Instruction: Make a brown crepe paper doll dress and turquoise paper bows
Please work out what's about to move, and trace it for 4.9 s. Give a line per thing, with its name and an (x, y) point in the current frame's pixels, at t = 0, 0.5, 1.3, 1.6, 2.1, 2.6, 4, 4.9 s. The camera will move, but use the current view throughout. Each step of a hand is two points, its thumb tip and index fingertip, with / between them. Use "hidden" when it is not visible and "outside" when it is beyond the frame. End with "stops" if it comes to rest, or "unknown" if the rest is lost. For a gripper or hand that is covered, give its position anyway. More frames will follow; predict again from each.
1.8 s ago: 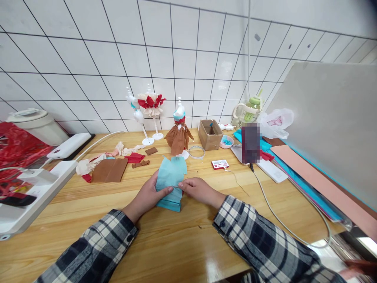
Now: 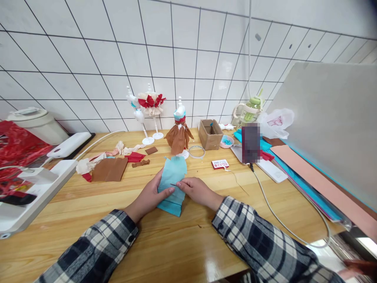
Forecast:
long turquoise crepe paper strip: (173, 193) (172, 192) (173, 200) (174, 201) (175, 194) (176, 200) (176, 204) (170, 198)
small turquoise crepe paper piece: hidden hidden hidden hidden hidden hidden (177, 170) (180, 159)
left hand: (174, 188)/(172, 168) (174, 186)/(163, 161) (176, 190)/(172, 166) (176, 191)/(174, 170) (172, 186)/(167, 165) (175, 190)/(176, 169) (176, 191)/(174, 170) (170, 182)/(166, 165)
right hand: (176, 183)/(186, 193) (178, 183)/(188, 193) (174, 189)/(183, 196) (174, 188)/(184, 196) (179, 181)/(189, 192) (176, 185)/(185, 195) (173, 187)/(180, 196) (176, 188)/(178, 187)

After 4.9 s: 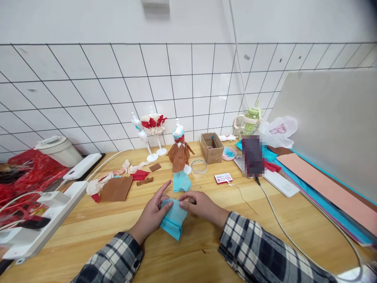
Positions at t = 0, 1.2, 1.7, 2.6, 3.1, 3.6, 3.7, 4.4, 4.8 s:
long turquoise crepe paper strip: (174, 218) (185, 207) (183, 205) (173, 209) (175, 220) (170, 205) stops
small metal thread snips: (179, 200) (203, 187) (197, 192) (186, 195) (198, 192) (187, 201) (188, 199) (186, 204) (185, 203)
left hand: (173, 200)/(169, 181) (176, 222)/(184, 203) (176, 220)/(186, 210) (176, 207)/(177, 203) (182, 225)/(181, 221) (173, 202)/(174, 205) (174, 202)/(173, 207) (176, 206)/(175, 209) (174, 204)/(175, 207)
right hand: (179, 207)/(181, 205) (197, 186)/(198, 188) (192, 191)/(192, 193) (191, 191)/(188, 204) (186, 196)/(189, 197) (190, 192)/(192, 212) (191, 192)/(192, 211) (187, 197)/(195, 213) (188, 196)/(195, 212)

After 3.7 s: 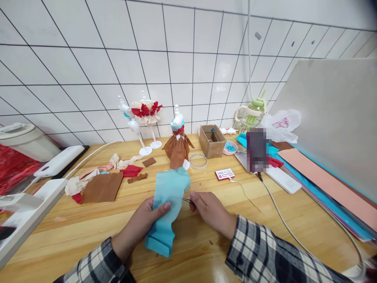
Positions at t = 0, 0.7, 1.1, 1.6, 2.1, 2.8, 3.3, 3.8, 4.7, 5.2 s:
left hand: (172, 205)/(171, 209) (175, 210)/(174, 211) (172, 208)/(174, 209) (173, 205)/(173, 210) (172, 202)/(178, 200) (172, 202)/(176, 202) (171, 202)/(175, 201) (173, 202)/(176, 205) stops

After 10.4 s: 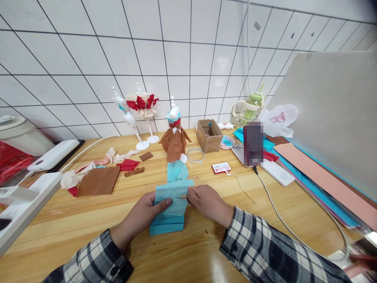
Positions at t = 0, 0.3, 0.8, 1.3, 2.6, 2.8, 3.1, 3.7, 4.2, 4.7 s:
left hand: (173, 201)/(177, 201) (173, 200)/(176, 200) (174, 201)/(176, 200) (173, 200)/(174, 203) (172, 198)/(176, 197) (173, 199)/(176, 196) (174, 200)/(176, 195) (176, 201)/(174, 190) (174, 198)/(177, 194) (175, 200)/(178, 197)
right hand: (189, 192)/(196, 204) (189, 193)/(194, 206) (189, 191)/(197, 204) (190, 191)/(195, 206) (187, 190)/(191, 207) (187, 192)/(189, 206) (185, 193)/(187, 201) stops

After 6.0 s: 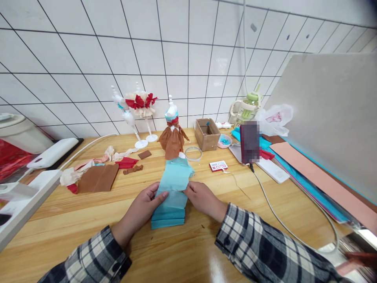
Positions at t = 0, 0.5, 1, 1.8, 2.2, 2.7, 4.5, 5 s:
long turquoise crepe paper strip: (171, 198) (172, 199) (174, 202) (174, 201) (175, 203) (174, 207) stops
left hand: (170, 192)/(172, 185) (171, 194)/(173, 185) (174, 198)/(177, 191) (173, 196)/(175, 184) (175, 197)/(176, 187) (176, 199)/(179, 190) stops
right hand: (183, 187)/(188, 197) (181, 189)/(182, 197) (183, 192)/(180, 195) (182, 191)/(179, 195) (182, 193)/(173, 190) (181, 192)/(178, 199) (183, 190)/(180, 199) (183, 193)/(177, 197)

